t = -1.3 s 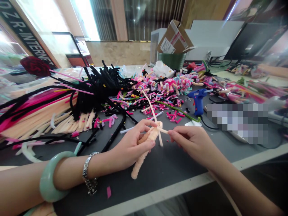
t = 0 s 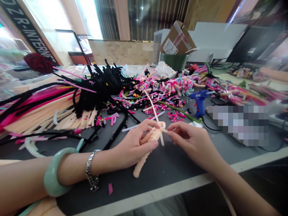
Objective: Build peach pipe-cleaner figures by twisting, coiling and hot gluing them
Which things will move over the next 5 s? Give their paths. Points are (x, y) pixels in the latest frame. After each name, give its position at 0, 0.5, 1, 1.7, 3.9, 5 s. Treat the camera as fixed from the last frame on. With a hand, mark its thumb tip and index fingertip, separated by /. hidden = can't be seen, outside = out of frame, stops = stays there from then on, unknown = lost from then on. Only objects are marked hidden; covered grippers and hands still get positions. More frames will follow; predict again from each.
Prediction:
long peach pipe cleaner: (212, 176) (212, 176) (201, 175) (202, 173) (208, 173) (206, 175)
right hand: (168, 133)/(168, 133) (169, 133)/(169, 128) (167, 138)/(167, 133) (169, 136)/(169, 136) unknown

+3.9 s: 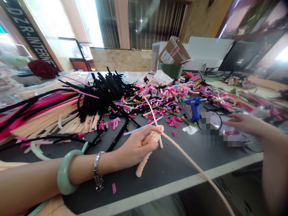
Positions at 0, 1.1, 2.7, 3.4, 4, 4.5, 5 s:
left hand: (157, 144)/(161, 135) (156, 145)/(161, 135) (157, 144)/(161, 134) (157, 144)/(161, 135) (157, 144)/(160, 134) (157, 144)/(160, 134) (158, 143)/(157, 130)

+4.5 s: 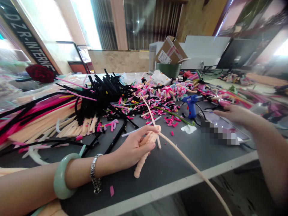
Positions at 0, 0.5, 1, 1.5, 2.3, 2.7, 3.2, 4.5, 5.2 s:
peach pipe-cleaner figure: (147, 148) (147, 148) (147, 149) (147, 149) (149, 148) (151, 150) (149, 160) (152, 162) (149, 163)
long peach pipe cleaner: (199, 172) (198, 170) (198, 171) (197, 175) (195, 176) (195, 180) (194, 182) (194, 184) (193, 185)
left hand: (154, 144)/(158, 134) (155, 143)/(155, 131) (156, 145)/(155, 131) (155, 149)/(156, 133) (153, 157)/(155, 138) (153, 160)/(154, 140) (159, 145)/(153, 142) (159, 144)/(158, 145) (159, 143)/(159, 147)
right hand: (212, 110)/(220, 112) (165, 138)/(168, 135) (162, 137)/(163, 133) (163, 138)/(161, 131) (164, 143)/(162, 136) (165, 143)/(162, 139) (165, 145)/(162, 143) (165, 144)/(162, 144) (166, 144)/(162, 145)

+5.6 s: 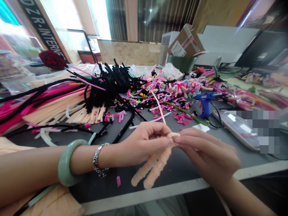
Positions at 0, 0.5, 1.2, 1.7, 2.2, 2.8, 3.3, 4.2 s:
long peach pipe cleaner: (216, 191) (216, 191) (215, 189) (214, 187) (214, 185) (213, 185) (214, 185) (214, 187)
left hand: (175, 141)/(172, 144) (175, 139)/(172, 142) (171, 136)/(165, 135) (170, 136)/(165, 136) (171, 139)/(165, 136) (170, 139)/(166, 137) (170, 141)/(166, 138) (167, 135)/(166, 131)
right hand: (181, 143)/(176, 144) (180, 142)/(175, 141) (177, 142)/(171, 137) (175, 142)/(170, 136) (174, 141)/(170, 138) (174, 142)/(171, 141) (175, 141)/(172, 144) (172, 144)/(170, 136)

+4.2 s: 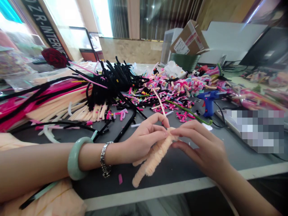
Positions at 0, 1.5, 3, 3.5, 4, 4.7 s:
peach pipe-cleaner figure: (157, 154) (159, 135) (164, 134) stops
long peach pipe cleaner: (218, 187) (212, 179) hidden hidden hidden (183, 126)
left hand: (170, 134)/(168, 130) (172, 119)/(174, 124) (176, 121)/(174, 125) (175, 121)/(175, 129) (171, 114)/(173, 121) (173, 123)/(176, 123)
right hand: (175, 142)/(172, 134) (176, 127)/(176, 128) (177, 128)/(176, 125) (176, 127)/(174, 124) (176, 128)/(174, 125) (176, 128)/(178, 122)

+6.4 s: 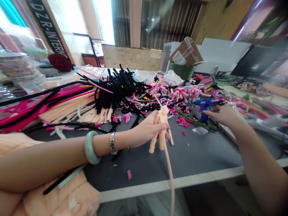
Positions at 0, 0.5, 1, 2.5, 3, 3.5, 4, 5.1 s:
peach pipe-cleaner figure: (161, 127) (162, 129) (162, 129) (160, 135) stops
blue hot glue gun: (204, 106) (201, 102) hidden (181, 121) stops
left hand: (171, 124)/(164, 121) (174, 129)/(168, 123) (171, 129)/(167, 125) (171, 131)/(167, 127) (171, 131)/(167, 127) (171, 131)/(167, 128) (171, 131)/(167, 128) (167, 131)/(166, 127)
right hand: (201, 111)/(213, 117) (199, 106)/(203, 107) unknown

